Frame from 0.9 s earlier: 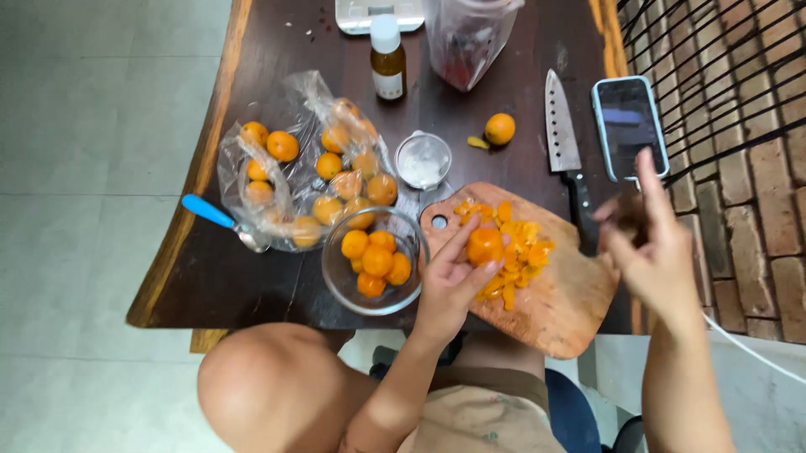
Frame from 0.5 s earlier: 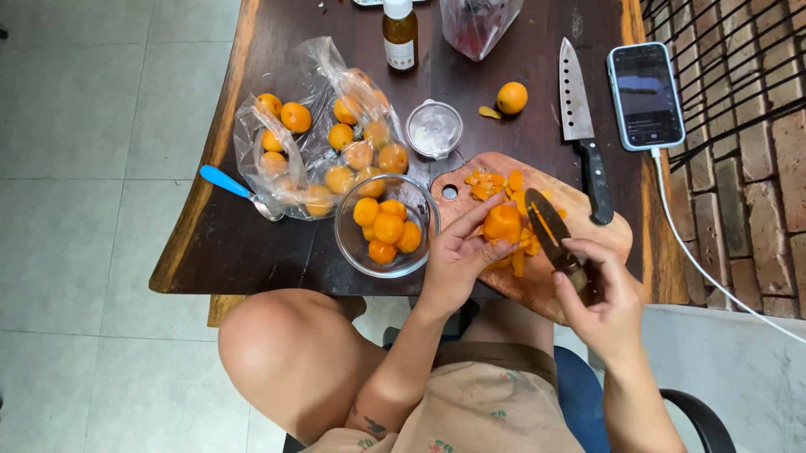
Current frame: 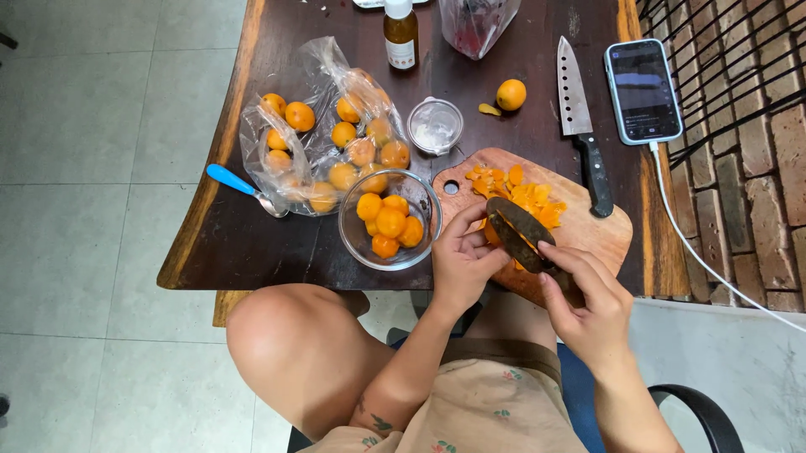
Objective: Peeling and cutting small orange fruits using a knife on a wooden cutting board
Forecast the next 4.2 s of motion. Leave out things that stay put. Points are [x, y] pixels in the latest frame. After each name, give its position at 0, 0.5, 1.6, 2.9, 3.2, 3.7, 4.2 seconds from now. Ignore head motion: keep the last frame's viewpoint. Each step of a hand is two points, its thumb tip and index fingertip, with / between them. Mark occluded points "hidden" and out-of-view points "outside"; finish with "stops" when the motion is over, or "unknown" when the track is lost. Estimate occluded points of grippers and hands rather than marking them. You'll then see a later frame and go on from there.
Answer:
partly peeled small orange fruit: [494, 233] [490, 228] [506, 229] [502, 213] stops
dark metal peeler knife: [529, 244] [527, 237] [534, 208] [696, 81] [666, 26] [654, 23] hidden
left hand: [511, 248]/[490, 201] [506, 243]/[483, 200] [516, 252]/[504, 210] [498, 227]/[493, 196] stops
right hand: [544, 269]/[540, 249] [544, 266]/[539, 244] [551, 239]/[544, 202] [686, 106]/[756, 37] [658, 46]/outside [650, 57]/outside [687, 48]/outside

